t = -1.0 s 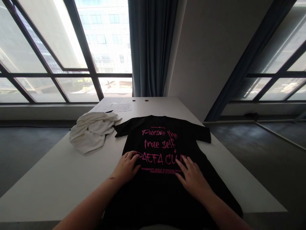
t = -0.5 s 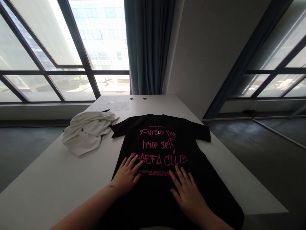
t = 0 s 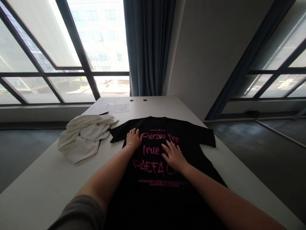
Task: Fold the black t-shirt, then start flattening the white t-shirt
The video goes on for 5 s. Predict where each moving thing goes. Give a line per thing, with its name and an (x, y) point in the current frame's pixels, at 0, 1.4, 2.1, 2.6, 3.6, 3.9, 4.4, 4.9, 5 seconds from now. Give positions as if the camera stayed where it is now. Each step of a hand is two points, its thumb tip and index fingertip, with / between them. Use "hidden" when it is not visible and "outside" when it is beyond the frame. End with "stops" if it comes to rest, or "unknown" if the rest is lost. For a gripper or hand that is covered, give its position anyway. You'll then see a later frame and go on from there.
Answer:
black t-shirt with pink lettering: (158, 166) (162, 168) stops
left hand: (142, 136)/(139, 130) (147, 120)/(143, 117) (117, 136)/(116, 133) (115, 129)/(111, 126) (125, 127)/(122, 124) (124, 127)/(122, 124) (124, 127)/(122, 124) (133, 119)/(128, 119) (147, 120)/(143, 118)
right hand: (163, 154)/(163, 145) (166, 122)/(169, 119) (167, 122)/(169, 119) (167, 122)/(169, 119) (176, 128)/(178, 125) (195, 135)/(197, 131) (200, 130)/(205, 128) (192, 129)/(192, 127) (192, 129)/(193, 127)

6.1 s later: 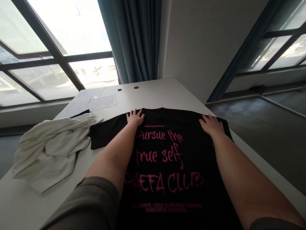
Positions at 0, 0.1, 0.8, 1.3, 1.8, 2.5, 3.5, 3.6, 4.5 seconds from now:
left hand: (144, 114)/(141, 110) (143, 113)/(139, 109) (109, 142)/(107, 134) (108, 141)/(103, 135) (108, 140)/(103, 134) (106, 139)/(100, 135) (98, 144)/(95, 147) (97, 141)/(95, 143) (104, 129)/(99, 120)
right hand: (200, 119)/(203, 115) (203, 118)/(208, 115) (203, 119)/(208, 116) (211, 132)/(207, 128) (214, 131)/(211, 129) (219, 130)/(219, 130) (217, 131)/(218, 129) stops

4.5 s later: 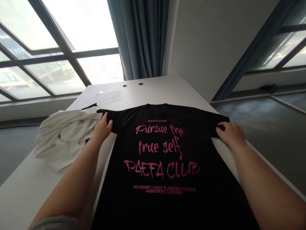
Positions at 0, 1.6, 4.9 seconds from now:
left hand: (111, 120)/(106, 113) (137, 114)/(131, 110) (124, 142)/(124, 135)

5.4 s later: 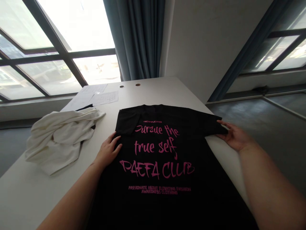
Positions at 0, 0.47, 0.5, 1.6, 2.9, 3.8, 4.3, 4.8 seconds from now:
black t-shirt with pink lettering: (158, 165) (158, 165) (158, 165) (159, 164) (158, 173) (158, 177) (154, 170) (156, 165)
left hand: (121, 144)/(121, 137) (121, 144)/(121, 137) (121, 144)/(121, 137) (121, 145)/(121, 134) (104, 194)/(106, 176) (94, 201)/(92, 202) (134, 155)/(132, 143) (132, 157)/(132, 145)

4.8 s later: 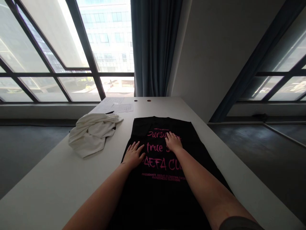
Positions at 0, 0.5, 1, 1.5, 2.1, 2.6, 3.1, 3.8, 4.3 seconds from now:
left hand: (144, 154)/(144, 145) (143, 156)/(143, 147) (143, 157)/(143, 147) (143, 157)/(144, 148) (143, 157)/(144, 147) (143, 156)/(143, 147) (140, 162)/(141, 152) (121, 204)/(128, 184) (107, 229)/(119, 203)
right hand: (165, 138)/(167, 133) (165, 138)/(168, 133) (160, 132)/(165, 128) (153, 129)/(153, 124) (155, 129)/(154, 126) (190, 155)/(189, 148) (192, 155)/(193, 146) (196, 155)/(195, 149) (194, 156)/(193, 147)

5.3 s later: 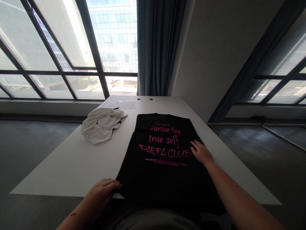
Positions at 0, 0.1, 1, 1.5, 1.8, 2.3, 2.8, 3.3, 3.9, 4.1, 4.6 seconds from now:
black t-shirt with pink lettering: (165, 155) (165, 155) (165, 155) (165, 155) (165, 155) (164, 155) (164, 153) (162, 149) (160, 146) (161, 145) (162, 144)
left hand: (109, 192)/(120, 191) (106, 194)/(117, 195) (126, 158)/(129, 150) (137, 130)/(137, 126) (140, 125)/(139, 124) (143, 129)/(139, 124) (142, 129)/(138, 123) (141, 126)/(136, 120) (138, 124)/(134, 120) (134, 129)/(132, 124) (130, 150)/(127, 152)
right hand: (192, 147)/(191, 142) (192, 147)/(191, 142) (192, 147)/(191, 142) (192, 147)/(191, 142) (194, 144)/(196, 138) (193, 140)/(194, 138) (191, 137)/(193, 134) (187, 131)/(189, 129) (185, 129)/(187, 127) (188, 139)/(188, 134) (205, 165)/(207, 158)

